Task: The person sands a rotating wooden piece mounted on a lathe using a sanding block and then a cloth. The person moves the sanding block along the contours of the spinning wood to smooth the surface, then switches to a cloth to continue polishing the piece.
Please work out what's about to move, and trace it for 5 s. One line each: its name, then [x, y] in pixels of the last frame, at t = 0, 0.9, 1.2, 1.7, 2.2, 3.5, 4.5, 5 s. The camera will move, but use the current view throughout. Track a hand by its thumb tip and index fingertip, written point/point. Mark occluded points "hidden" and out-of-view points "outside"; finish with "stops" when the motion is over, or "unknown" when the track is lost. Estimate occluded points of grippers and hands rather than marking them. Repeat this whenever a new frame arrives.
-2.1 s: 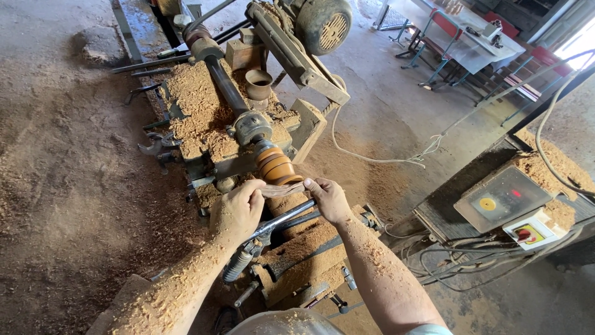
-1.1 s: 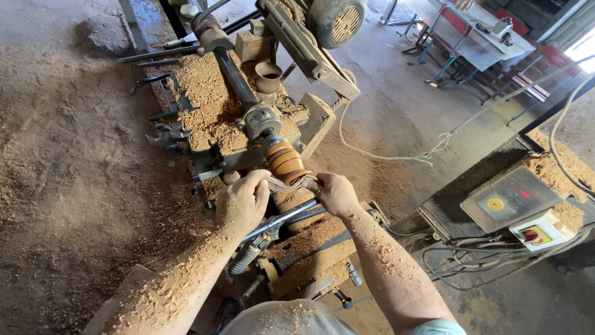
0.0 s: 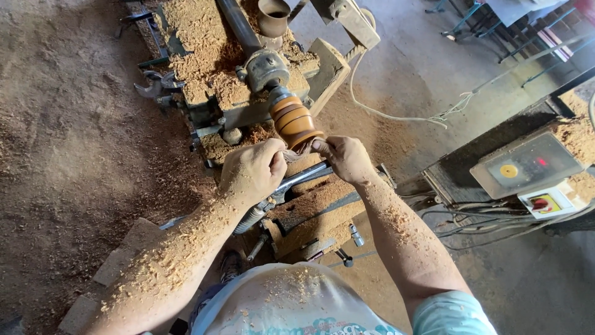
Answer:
brown sanding cloth strip: [299, 152] [298, 150] [297, 150] [306, 154] [314, 161] [298, 144] [293, 130] [302, 128]
left hand: [278, 154]/[283, 152] [278, 154]/[284, 152] [279, 154]/[285, 153] [285, 164]/[291, 166] [292, 175]/[293, 172] [276, 149]/[266, 152] [274, 146]/[263, 154] [276, 149]/[290, 132]
right hand: [313, 144]/[323, 157] [305, 141]/[317, 161] [305, 142]/[315, 161] [318, 142]/[324, 155] [341, 162]/[333, 149] [322, 140]/[334, 144] [314, 123]/[328, 144] [315, 122]/[327, 145]

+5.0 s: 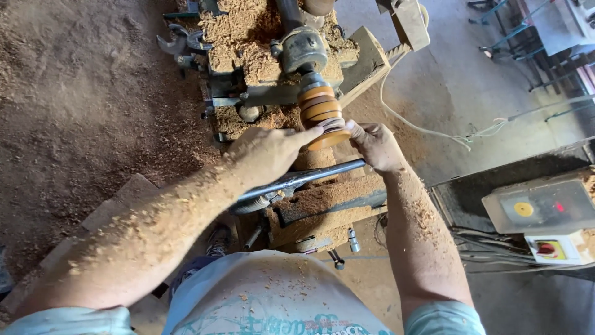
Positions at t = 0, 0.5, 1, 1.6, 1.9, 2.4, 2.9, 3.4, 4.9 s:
brown sanding cloth strip: [332, 126] [331, 124] [335, 113] [331, 116] [324, 116] [315, 96] [314, 94] [313, 96] [319, 125]
left hand: [299, 144]/[318, 128] [296, 139]/[318, 127] [305, 123]/[314, 112] [295, 137]/[313, 120] [291, 142]/[305, 124] [277, 116]/[292, 100] [281, 107]/[295, 92] [280, 118]/[294, 105] [286, 144]/[300, 137]
right hand: [346, 122]/[353, 149] [343, 117]/[350, 140] [344, 117]/[348, 138] [340, 111]/[343, 133] [333, 102]/[337, 124] [335, 90]/[346, 116] [333, 87]/[342, 114] [331, 87]/[342, 114] [322, 105]/[328, 130]

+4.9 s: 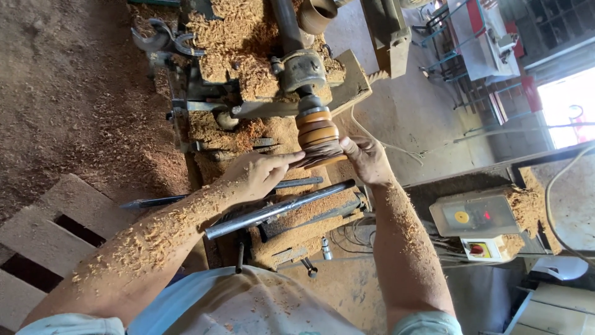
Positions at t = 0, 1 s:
brown sanding cloth strip: [323, 152] [324, 213]
left hand: [286, 166]/[299, 160] [288, 208]/[300, 196]
right hand: [332, 135]/[334, 159] [357, 214]/[361, 234]

